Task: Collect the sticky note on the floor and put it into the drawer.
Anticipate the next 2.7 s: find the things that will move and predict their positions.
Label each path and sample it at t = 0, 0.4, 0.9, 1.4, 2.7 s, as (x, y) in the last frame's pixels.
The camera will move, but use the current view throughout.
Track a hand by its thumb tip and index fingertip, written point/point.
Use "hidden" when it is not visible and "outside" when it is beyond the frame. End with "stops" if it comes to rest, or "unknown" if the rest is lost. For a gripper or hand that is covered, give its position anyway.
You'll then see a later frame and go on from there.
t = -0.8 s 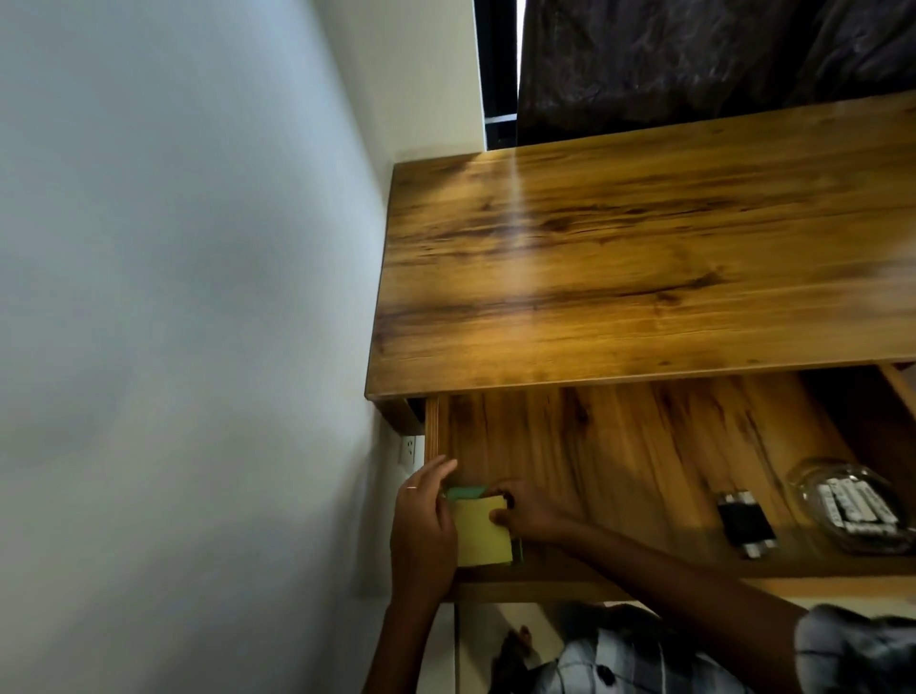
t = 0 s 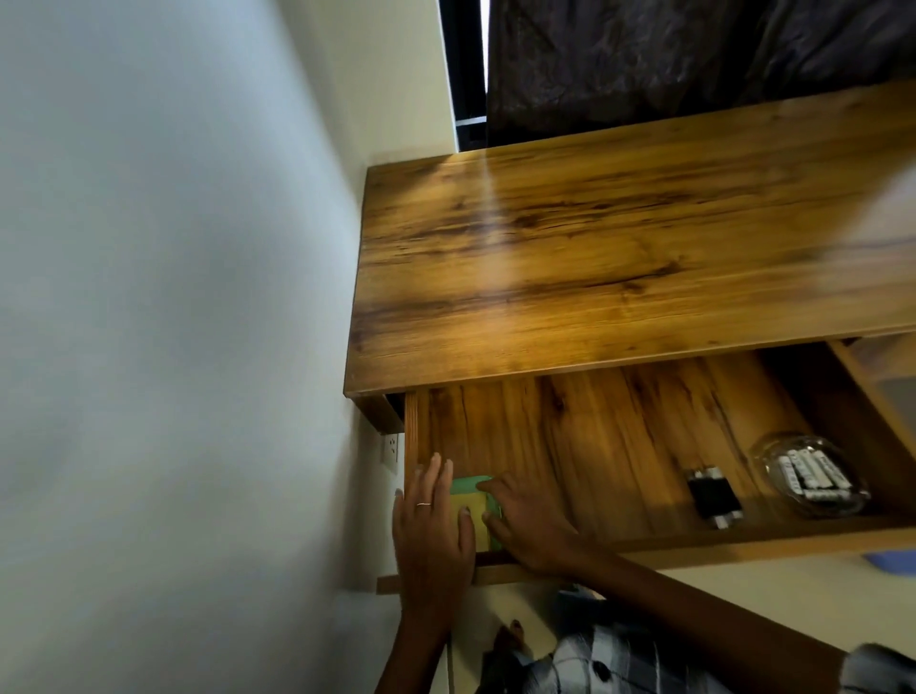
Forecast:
wooden desk drawer: (637, 465) (643, 467) (636, 428) (617, 396) (631, 381)
left hand: (465, 508)/(451, 467) (597, 564)/(573, 496) (588, 507)/(554, 424) (546, 424)/(529, 362) (537, 447)/(533, 378)
right hand: (482, 503)/(477, 473) (579, 555)/(579, 507) (562, 505)/(564, 435) (563, 419)/(567, 356) (593, 446)/(582, 378)

